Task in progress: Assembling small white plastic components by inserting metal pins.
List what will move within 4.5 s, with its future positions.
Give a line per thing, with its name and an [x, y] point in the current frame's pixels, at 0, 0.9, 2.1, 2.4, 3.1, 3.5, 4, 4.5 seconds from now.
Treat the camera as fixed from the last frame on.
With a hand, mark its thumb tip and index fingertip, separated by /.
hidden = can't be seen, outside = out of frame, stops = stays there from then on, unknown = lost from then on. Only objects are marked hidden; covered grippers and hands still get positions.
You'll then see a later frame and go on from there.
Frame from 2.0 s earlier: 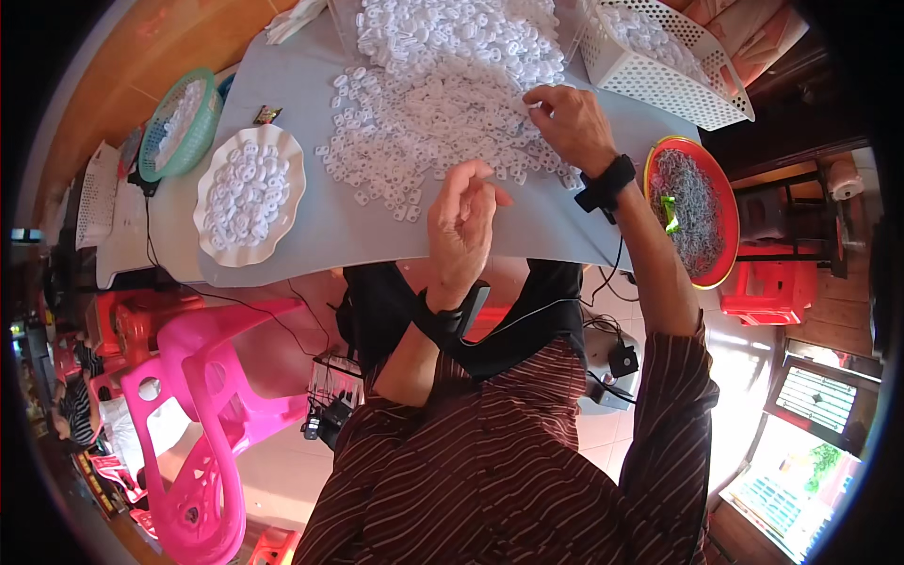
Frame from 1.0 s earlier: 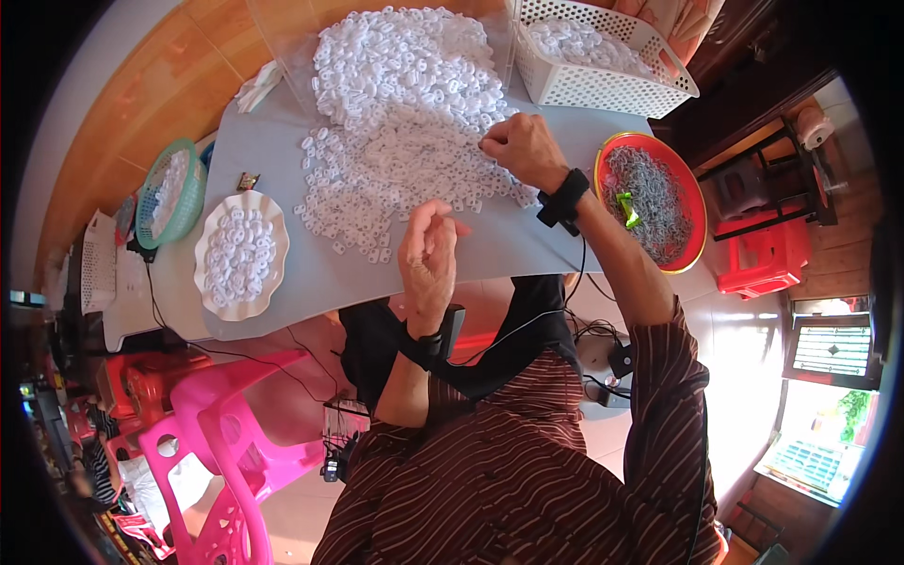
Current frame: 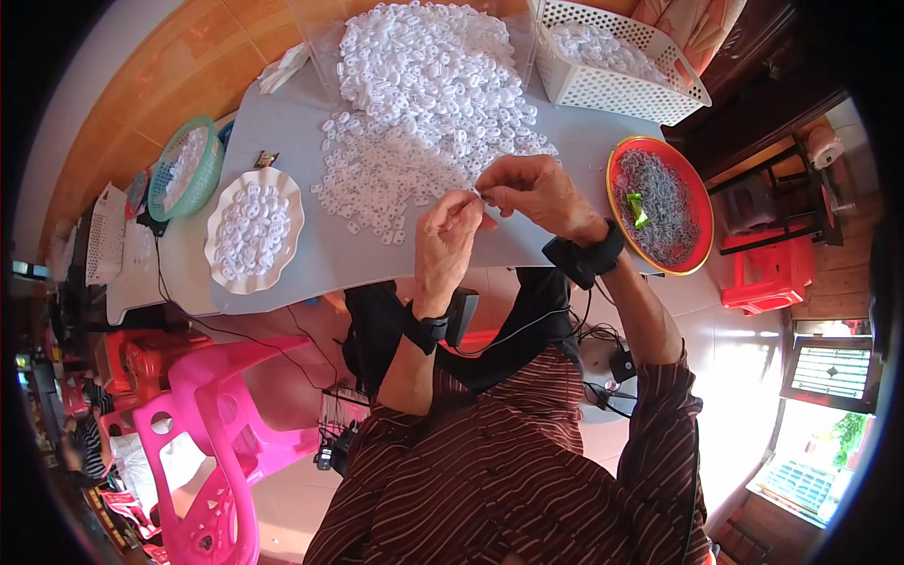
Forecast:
right hand: [491, 193]/[482, 191] [496, 195]/[492, 194] [529, 188]/[529, 188] [513, 198]/[519, 201] [499, 204]/[491, 202] [505, 197]/[497, 184] [501, 196]/[502, 179] [500, 196]/[503, 181]

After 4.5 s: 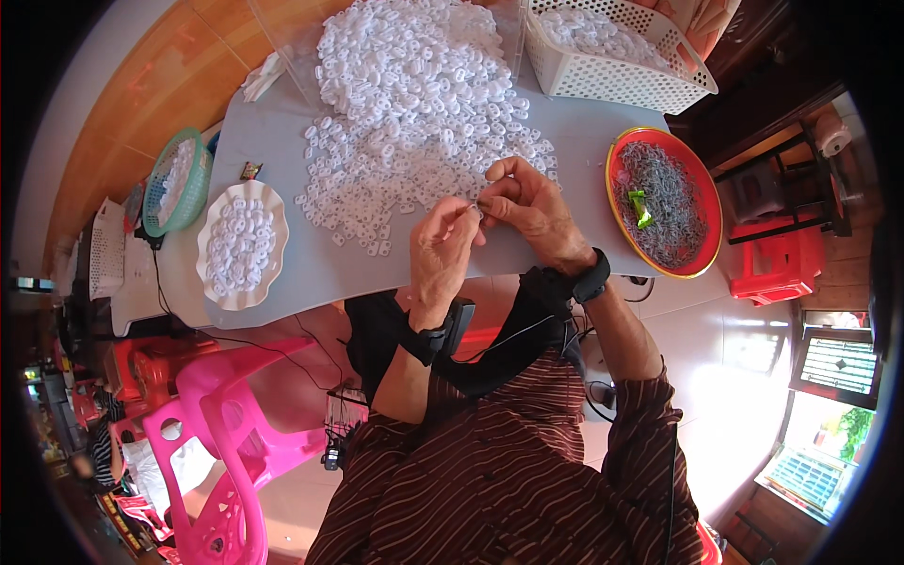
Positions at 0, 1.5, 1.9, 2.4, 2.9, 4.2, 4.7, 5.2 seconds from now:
small flat white plastic plate: [475, 206] [478, 204] [497, 182] [471, 137] [446, 138] [483, 173] [469, 176] [468, 182]
small metal pin: [477, 205] [479, 201] [496, 180] hidden hidden hidden hidden hidden
rounded white plastic cap: hidden hidden hidden hidden hidden [427, 182] [444, 191] [450, 193]
left hand: [474, 211]/[478, 216] [462, 205]/[467, 202] [447, 205]/[446, 190] [441, 207]/[435, 186] [441, 204]/[436, 188] [420, 184]/[436, 184] [440, 201]/[440, 188] [439, 202]/[443, 189]
right hand: [489, 199]/[492, 182] [491, 196]/[482, 198] [506, 186]/[497, 182] [478, 136]/[464, 138] [455, 135]/[453, 138] [492, 168]/[482, 171] [481, 173]/[468, 176] [483, 174]/[466, 179]

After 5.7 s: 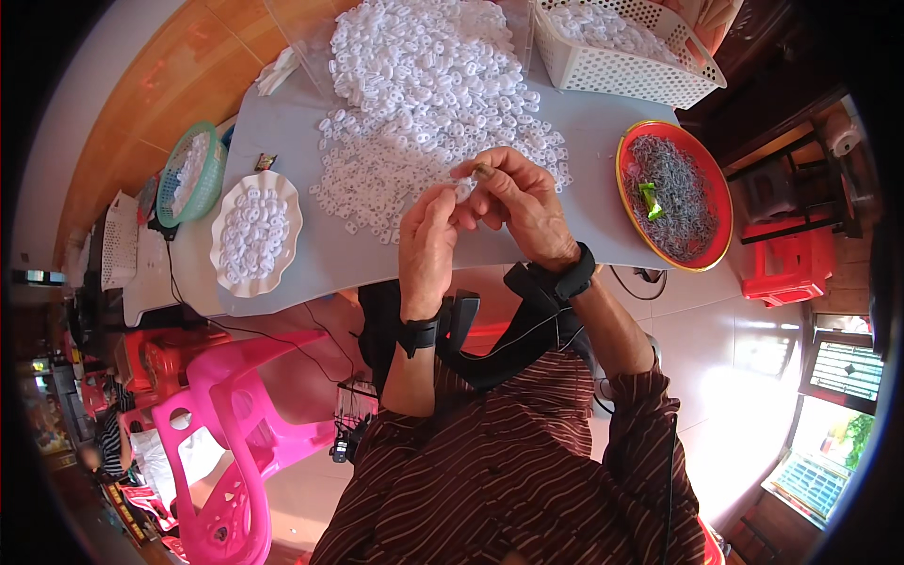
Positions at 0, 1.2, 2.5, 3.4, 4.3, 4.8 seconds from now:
small flat white plastic plate: [479, 174] [470, 196] [471, 199] [474, 199] [468, 202] [468, 206]
left hand: [443, 189]/[465, 193] [434, 184]/[445, 181] [449, 184]/[457, 191] [456, 189]/[457, 187] [454, 189]/[454, 196] [454, 190]/[456, 204]
right hand: [487, 169]/[473, 175] [472, 200]/[466, 179] [475, 208]/[477, 178] [477, 205]/[482, 180] [465, 216]/[467, 183] [464, 221]/[467, 196]

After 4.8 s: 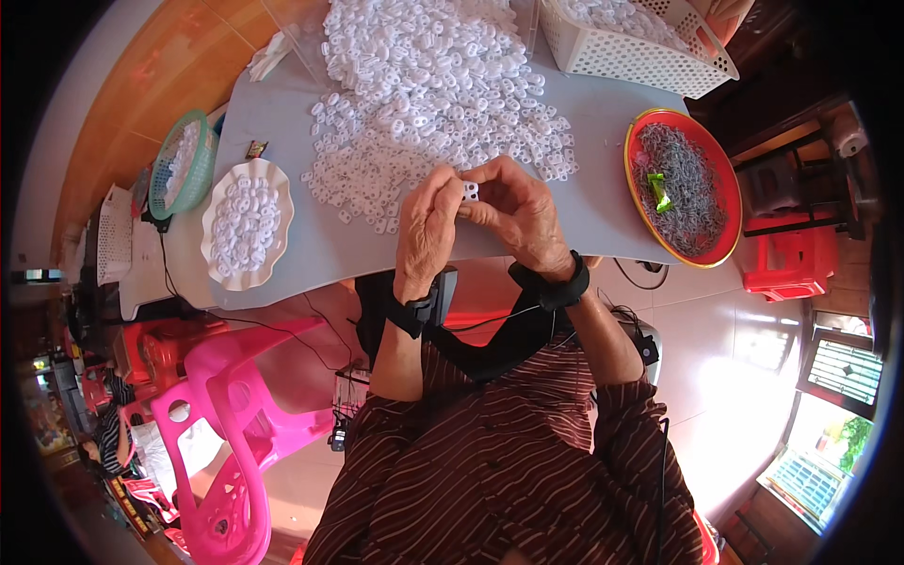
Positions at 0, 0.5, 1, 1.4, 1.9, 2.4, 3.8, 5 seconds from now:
left hand: [454, 176]/[456, 191] [454, 179]/[454, 193] [455, 184]/[456, 200] [451, 174]/[457, 192] [443, 172]/[454, 174] [441, 174]/[451, 174] [458, 177]/[456, 172] [452, 185]/[451, 180]
right hand: [464, 210]/[468, 183] [461, 207]/[471, 188] [464, 208]/[476, 194] [467, 194]/[464, 180] [633, 14]/[626, 13] [493, 108]/[488, 97] [470, 169]/[468, 172] [556, 152]/[555, 151]

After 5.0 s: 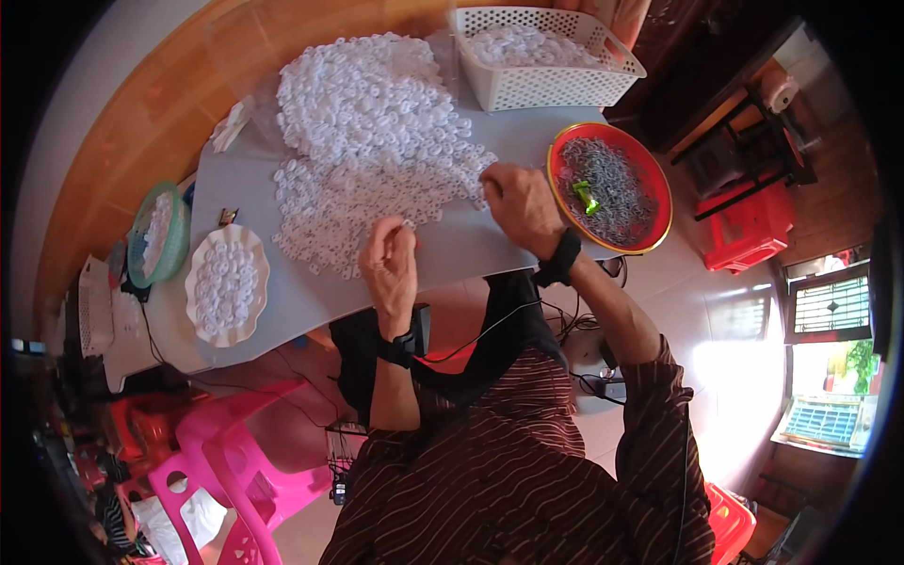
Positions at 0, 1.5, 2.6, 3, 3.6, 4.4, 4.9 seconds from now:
small flat white plastic plate: [408, 223] [430, 212] [434, 211] [429, 211] [418, 218] [426, 213] [426, 214]
left hand: [403, 228]/[401, 224] [427, 216]/[425, 212] [430, 214]/[428, 211] [427, 215]/[425, 211] [411, 220]/[418, 212] [423, 222]/[422, 215] [424, 219]/[426, 216]
right hand: [489, 184]/[488, 183] [569, 171]/[575, 173] [563, 165]/[565, 164] [529, 158]/[527, 149] [431, 208]/[425, 209] [436, 200]/[431, 214] [436, 204]/[432, 217]

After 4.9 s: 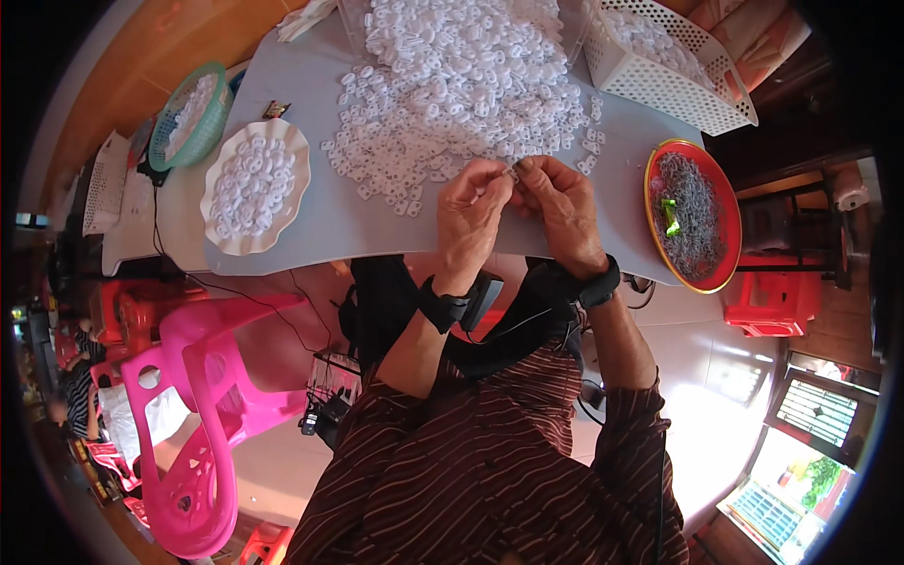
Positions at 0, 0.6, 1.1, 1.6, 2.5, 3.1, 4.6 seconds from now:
small flat white plastic plate: [511, 171] [511, 173] [528, 171] [526, 169] [522, 170] [528, 177] [454, 104]
left hand: [509, 176]/[510, 174] [506, 176]/[509, 178] [526, 183]/[529, 183] [519, 183]/[523, 184] [517, 182]/[515, 177] [429, 193]/[431, 191] [444, 152]/[459, 157]
right hand: [526, 165]/[515, 177] [524, 168]/[516, 177] [541, 169]/[535, 178] [535, 164]/[534, 181] [534, 173]/[525, 174] [537, 177]/[528, 180] [462, 97]/[457, 102]

